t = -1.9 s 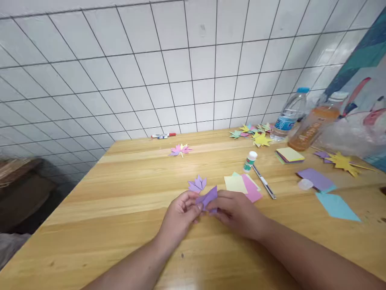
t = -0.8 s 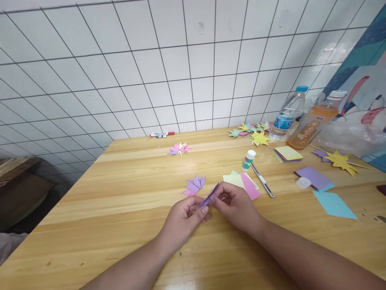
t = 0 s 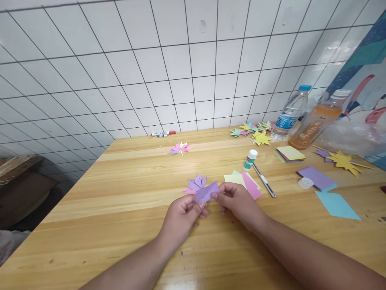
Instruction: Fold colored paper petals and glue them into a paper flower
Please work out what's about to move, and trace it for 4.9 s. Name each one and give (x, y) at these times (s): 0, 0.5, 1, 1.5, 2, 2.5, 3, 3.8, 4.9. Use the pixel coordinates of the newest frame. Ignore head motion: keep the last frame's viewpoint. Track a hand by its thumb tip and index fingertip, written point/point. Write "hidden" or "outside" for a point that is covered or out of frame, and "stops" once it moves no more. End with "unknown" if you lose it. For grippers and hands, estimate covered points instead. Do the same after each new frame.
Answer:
purple folded paper petal: (207, 193) (216, 207) (219, 190) (214, 207) (212, 207) (215, 209) (214, 210) (214, 206) (207, 211)
left hand: (207, 202)/(207, 207) (212, 210)/(209, 218) (201, 195)/(201, 195) (209, 204)/(206, 212) (203, 199)/(206, 209) (204, 201)/(205, 213) (208, 208)/(211, 212) (204, 204)/(208, 213) (205, 201)/(200, 202)
right hand: (210, 196)/(216, 200) (212, 209)/(208, 188) (214, 195)/(214, 188) (212, 201)/(205, 199) (217, 201)/(207, 205) (218, 196)/(208, 193) (213, 200)/(213, 208) (214, 195)/(213, 201) (213, 202)/(211, 202)

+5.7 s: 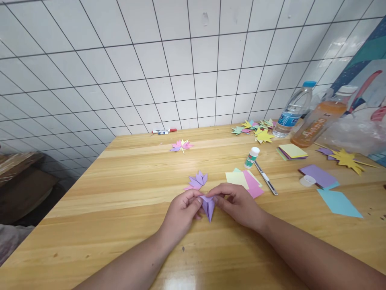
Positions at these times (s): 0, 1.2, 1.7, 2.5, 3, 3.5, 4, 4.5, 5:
purple folded paper petal: (208, 206) (214, 211) (208, 198) (209, 205) (211, 208) (214, 209) (206, 199) stops
left hand: (206, 197)/(207, 200) (210, 203)/(209, 208) (205, 195)/(204, 200) (207, 199)/(208, 204) (210, 202)/(209, 207) (212, 204)/(211, 212) (205, 195)/(208, 197) (208, 200)/(203, 194) (204, 193)/(207, 201)
right hand: (213, 197)/(206, 197) (214, 197)/(216, 205) (215, 205)/(208, 186) (218, 203)/(203, 186) (214, 200)/(212, 205) (214, 196)/(216, 203) (215, 202)/(205, 189) (215, 196)/(210, 184) (215, 198)/(207, 187)

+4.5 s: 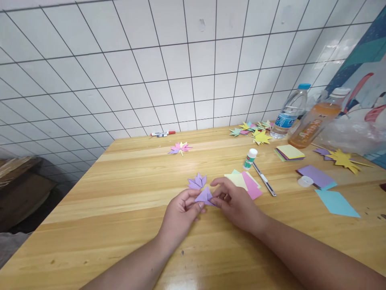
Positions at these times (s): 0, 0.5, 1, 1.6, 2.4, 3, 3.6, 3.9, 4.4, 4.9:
purple folded paper petal: (205, 197) (206, 199) (210, 214) (207, 206) (211, 211) (211, 208) (210, 206) stops
left hand: (207, 203)/(202, 196) (203, 196)/(206, 203) (210, 209)/(213, 210) (207, 204)/(206, 198) (214, 211)/(208, 214) (207, 205)/(205, 202) (208, 201)/(206, 206) (205, 199)/(203, 204) (206, 208)/(209, 204) (212, 209)/(210, 210)
right hand: (214, 199)/(209, 186) (214, 201)/(206, 189) (214, 218)/(202, 191) (220, 205)/(205, 186) (217, 212)/(203, 198) (215, 196)/(210, 197) (220, 192)/(210, 181) (211, 203)/(207, 203) (211, 194)/(215, 200) (211, 202)/(212, 206)

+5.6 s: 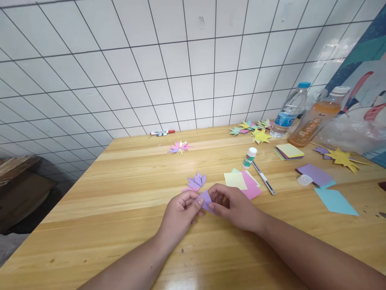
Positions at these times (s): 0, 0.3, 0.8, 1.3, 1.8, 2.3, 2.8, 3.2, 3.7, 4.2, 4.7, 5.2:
purple folded paper petal: (206, 201) (211, 208) (208, 212) (210, 209) (208, 202) (206, 196) (206, 196) (206, 196) (206, 194) (207, 195) (209, 196) (210, 198)
left hand: (206, 199)/(204, 203) (209, 203)/(209, 209) (207, 200)/(208, 212) (206, 201)/(208, 211) (204, 199)/(204, 204) (204, 199)/(201, 207) (205, 199)/(200, 206) (205, 200)/(201, 206) (207, 202)/(202, 207) (211, 205)/(206, 213) (210, 204)/(208, 208) (210, 206)/(207, 212)
right hand: (210, 205)/(210, 204) (212, 201)/(208, 202) (217, 208)/(208, 210) (209, 203)/(214, 208) (210, 202)/(210, 205) (218, 198)/(211, 193) (213, 206)/(207, 209) (211, 202)/(208, 203) (209, 202)/(209, 201) (210, 202)/(210, 192) (210, 201)/(211, 181) (209, 204)/(208, 186)

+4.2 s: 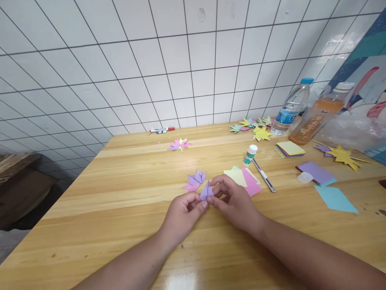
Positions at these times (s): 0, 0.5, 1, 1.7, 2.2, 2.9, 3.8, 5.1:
left hand: (210, 202)/(205, 210) (209, 201)/(208, 205) (209, 203)/(206, 209) (205, 196)/(203, 200) (203, 192)/(203, 192) (211, 203)/(210, 193) (210, 202)/(209, 201) (211, 200)/(209, 200)
right hand: (209, 199)/(210, 189) (210, 198)/(211, 178) (208, 201)/(208, 183) (215, 200)/(205, 189) (214, 198)/(205, 197) (212, 198)/(209, 195) (212, 201)/(213, 201) (210, 197)/(206, 201)

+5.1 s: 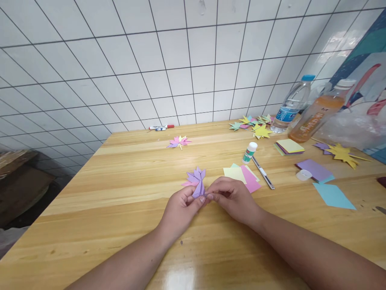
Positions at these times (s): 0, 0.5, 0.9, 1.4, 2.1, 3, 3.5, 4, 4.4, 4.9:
purple folded paper petal: (200, 190) (200, 190) (201, 193) (199, 191) (199, 192) (202, 193) (203, 192) (202, 190) (207, 198) (205, 196)
left hand: (210, 197)/(209, 197) (209, 198)/(208, 198) (210, 200)/(209, 201) (207, 196)/(204, 202) (210, 196)/(206, 201) (208, 199)/(204, 190) (207, 200)/(204, 184) (207, 197)/(206, 200) (211, 203)/(204, 210) (206, 195)/(202, 199)
right hand: (209, 194)/(205, 198) (206, 200)/(209, 198) (208, 199)/(213, 200) (207, 197)/(210, 197) (207, 196)/(207, 195) (207, 197)/(207, 194) (206, 196)/(213, 200) (207, 194)/(211, 198) (210, 196)/(204, 179) (211, 197)/(210, 192)

